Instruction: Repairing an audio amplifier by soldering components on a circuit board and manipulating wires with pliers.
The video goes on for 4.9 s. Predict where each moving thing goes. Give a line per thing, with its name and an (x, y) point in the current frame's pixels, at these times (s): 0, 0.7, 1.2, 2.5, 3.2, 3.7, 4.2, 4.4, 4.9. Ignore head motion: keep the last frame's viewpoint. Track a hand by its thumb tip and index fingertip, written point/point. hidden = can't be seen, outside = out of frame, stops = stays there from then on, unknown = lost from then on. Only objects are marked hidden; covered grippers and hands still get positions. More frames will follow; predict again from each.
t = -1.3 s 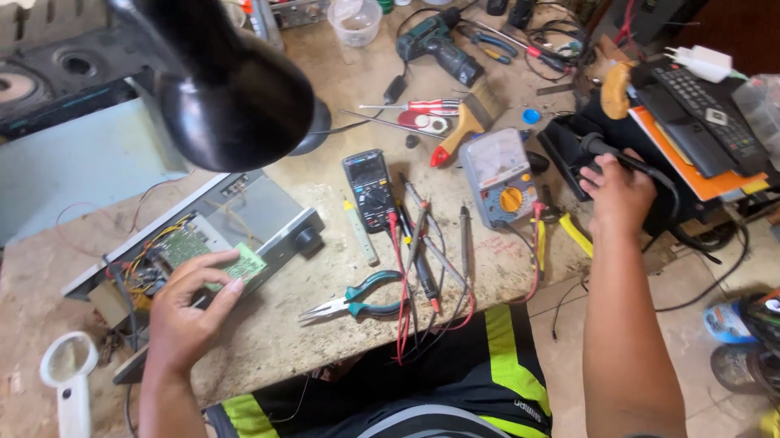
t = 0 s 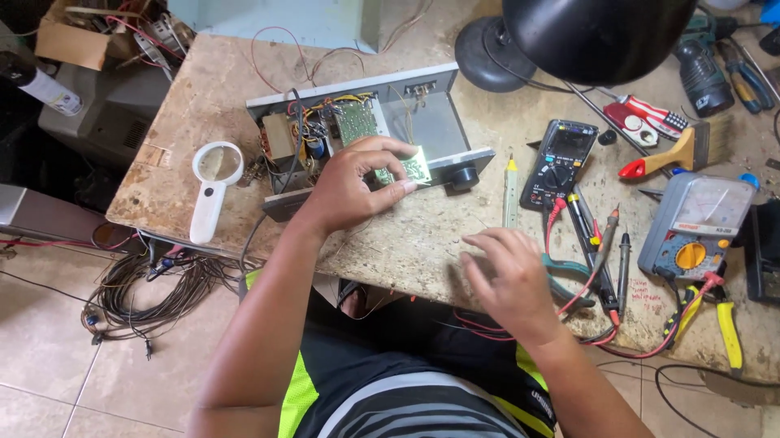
small green circuit board: (406, 169) (369, 132) (425, 107) (438, 115) (442, 135) (445, 131) stops
left hand: (409, 186)/(405, 189) (379, 151)/(374, 162) (370, 344)/(358, 333) (417, 128)/(434, 94) (421, 165)/(427, 149) (469, 193)/(452, 192) (468, 180)/(456, 192) (449, 216)/(435, 205) (226, 280)/(223, 280)
right hand: (465, 254)/(465, 238) (421, 154)/(416, 149) (443, 114)/(448, 117) (454, 93)/(453, 88) (466, 104)/(464, 106) (473, 95)/(468, 103) (469, 98)/(468, 103) stops

